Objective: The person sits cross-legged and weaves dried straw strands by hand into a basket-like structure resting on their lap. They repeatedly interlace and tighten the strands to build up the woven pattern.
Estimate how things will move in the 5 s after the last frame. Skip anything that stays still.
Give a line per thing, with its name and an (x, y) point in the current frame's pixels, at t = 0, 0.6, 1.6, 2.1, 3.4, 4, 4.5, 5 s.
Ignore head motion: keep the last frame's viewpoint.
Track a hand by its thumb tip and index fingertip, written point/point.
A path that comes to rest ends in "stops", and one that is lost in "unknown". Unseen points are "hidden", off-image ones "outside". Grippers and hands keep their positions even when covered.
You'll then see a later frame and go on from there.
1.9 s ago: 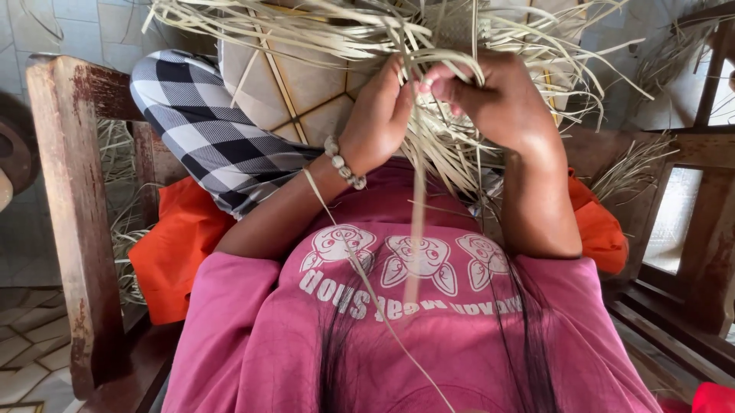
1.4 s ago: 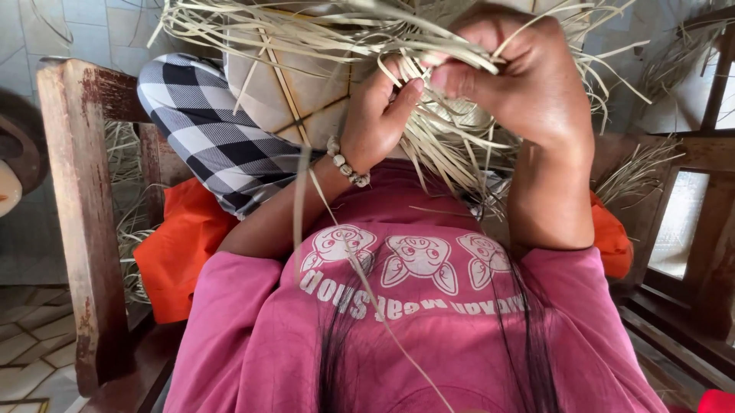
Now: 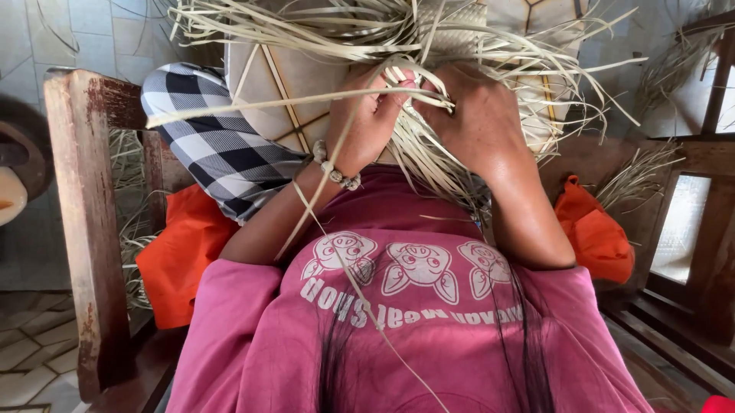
woven straw basket with loose strands: (442, 92) (440, 99) (441, 82) (442, 86) (438, 90) (438, 68) (470, 42) (460, 52)
left hand: (409, 86)/(410, 86) (407, 87)/(410, 59) (399, 80)/(409, 76) (404, 80)/(412, 81) (421, 80)/(417, 90) (412, 52)/(413, 63) (444, 25)/(440, 42) (434, 11)/(408, 50)
right hand: (420, 104)/(436, 95) (421, 89)/(415, 85) (463, 89)/(463, 87) (426, 128)/(431, 105) (444, 68)/(447, 59) (470, 92)/(475, 82) (450, 128)/(469, 83) (423, 126)/(449, 136)

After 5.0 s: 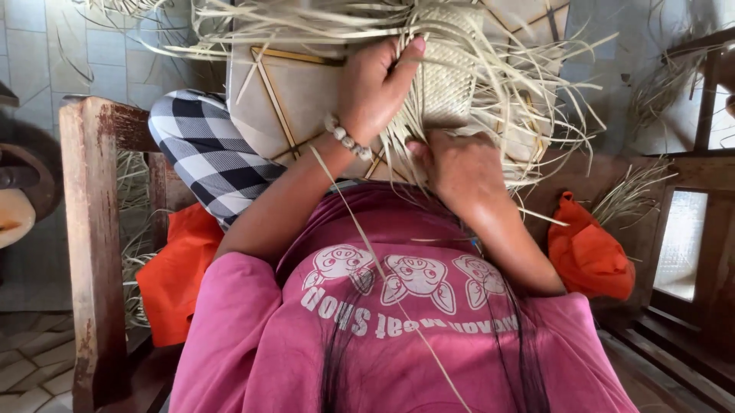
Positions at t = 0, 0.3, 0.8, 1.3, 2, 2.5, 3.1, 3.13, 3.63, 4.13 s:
woven straw basket with loose strands: (442, 78) (438, 75) (432, 83) (421, 89) (417, 72) (424, 75) (427, 81) (432, 83) (452, 85) (438, 74)
left hand: (416, 43)/(395, 77) outside (332, 56)/(320, 76) (367, 97)/(370, 95) (176, 38)/(181, 22) (363, 83)/(369, 72) (227, 65)/(235, 8) (258, 66)/(276, 19) (437, 76)/(411, 81) (425, 55)/(398, 88)
right hand: (411, 145)/(437, 155) (414, 148)/(437, 164) (467, 83)/(474, 74) (391, 93)/(391, 85) (415, 65)/(415, 57) (405, 79)/(402, 71) (423, 76)/(416, 60) (432, 68)/(425, 59) (474, 83)/(483, 82) (436, 106)/(440, 114)

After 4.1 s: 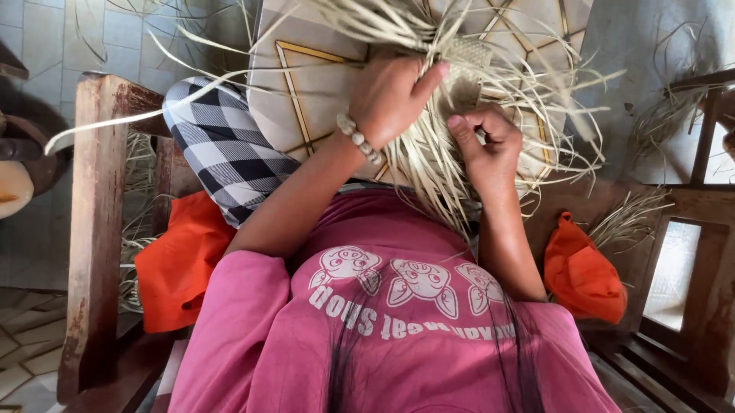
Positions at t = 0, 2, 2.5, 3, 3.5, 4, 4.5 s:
woven straw basket with loose strands: (457, 86) (451, 3) (460, 33) (469, 7) (452, 4) (453, 50) (442, 158)
left hand: (447, 67)/(416, 97) outside outside outside/(403, 14) outside/(385, 6) (427, 62)/(424, 61) (430, 136)/(423, 141)
right hand: (452, 117)/(456, 125) (565, 166)/(571, 154) (586, 350)/(581, 346) (526, 311)/(525, 310) (529, 252)/(531, 255) (473, 84)/(469, 76) (457, 121)/(461, 133)

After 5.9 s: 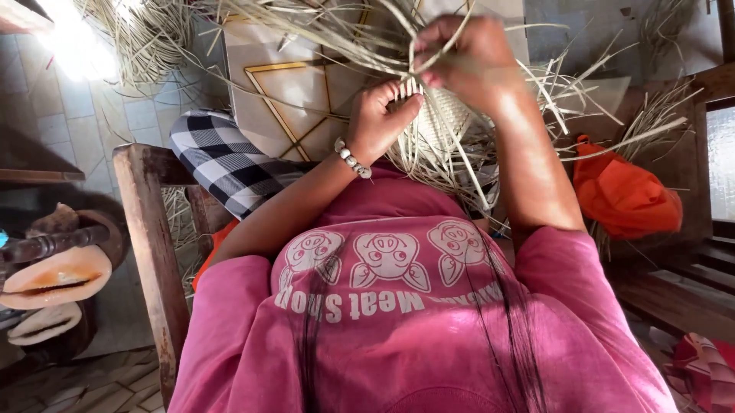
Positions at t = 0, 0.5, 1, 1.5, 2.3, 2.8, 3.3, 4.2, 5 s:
woven straw basket with loose strands: (439, 109) (438, 102) (435, 107) (433, 110) (421, 103) (425, 110) (415, 110) stops
left hand: (420, 98)/(424, 94) (416, 91)/(411, 95) (417, 87)/(412, 94) (418, 95)/(413, 103) (401, 96)/(400, 101) (404, 98)/(404, 101) (392, 90)/(391, 89) (384, 104)/(383, 117) (378, 95)/(379, 89)

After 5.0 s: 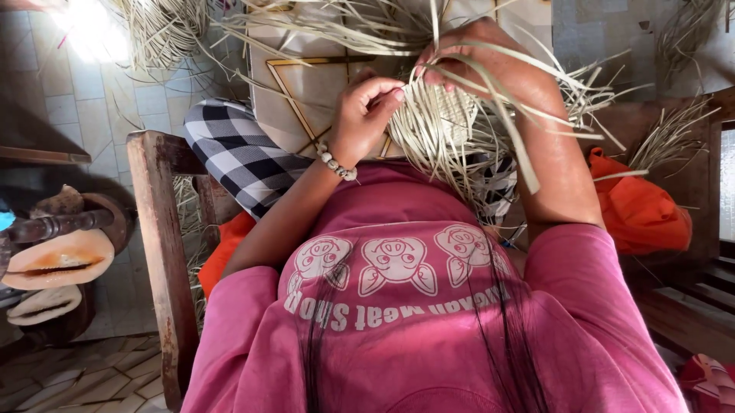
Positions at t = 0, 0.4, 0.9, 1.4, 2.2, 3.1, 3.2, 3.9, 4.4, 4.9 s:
woven straw basket with loose strands: (442, 109) (447, 110) (443, 107) (447, 93) (445, 86) (452, 78) (457, 78) (450, 94) (448, 90) (456, 89)
left hand: (402, 95)/(404, 89) (400, 96)/(405, 85) (399, 96)/(402, 87) (406, 97)/(400, 92) (399, 95)/(400, 88) (405, 85)/(402, 88) (411, 90)/(407, 91) (388, 90)/(402, 81) (400, 37)/(409, 27) (436, 69)/(423, 63)
right hand: (417, 80)/(420, 74) (415, 89)/(420, 83) (410, 87)/(411, 87) (417, 109)/(435, 101) (421, 132)/(413, 119) (505, 227)/(498, 218) (507, 223)/(477, 206) (462, 38)/(449, 42) (407, 59)/(411, 51) (433, 46)/(438, 40)

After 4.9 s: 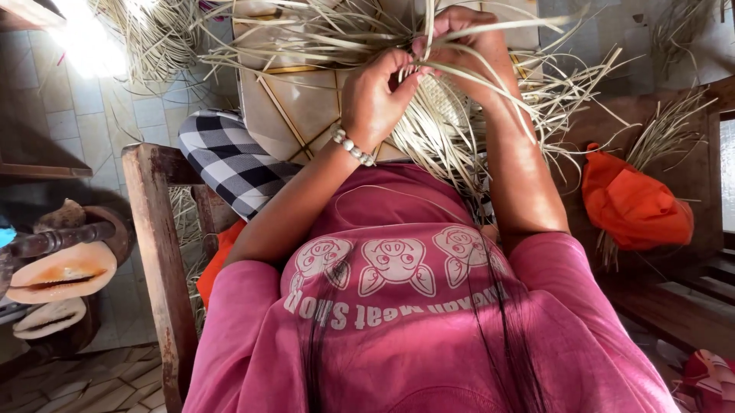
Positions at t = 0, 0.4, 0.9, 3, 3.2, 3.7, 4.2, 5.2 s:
woven straw basket with loose strands: (442, 94) (441, 91) (438, 81) (461, 91) (461, 94) (458, 95) (449, 98) (466, 65)
left hand: (421, 75)/(408, 70) (412, 74)/(411, 71) (407, 84)/(407, 73) outside/(280, 7) (424, 53)/(437, 48) (410, 14)/(412, 16) (282, 21)/(292, 56) (430, 84)/(431, 87)
right hand: (417, 53)/(421, 47) (428, 72)/(424, 81) (357, 186)/(334, 173) (456, 62)/(452, 61) (446, 62)/(447, 58) (445, 61)/(445, 64) (437, 71)/(432, 71) (424, 118)/(428, 123)

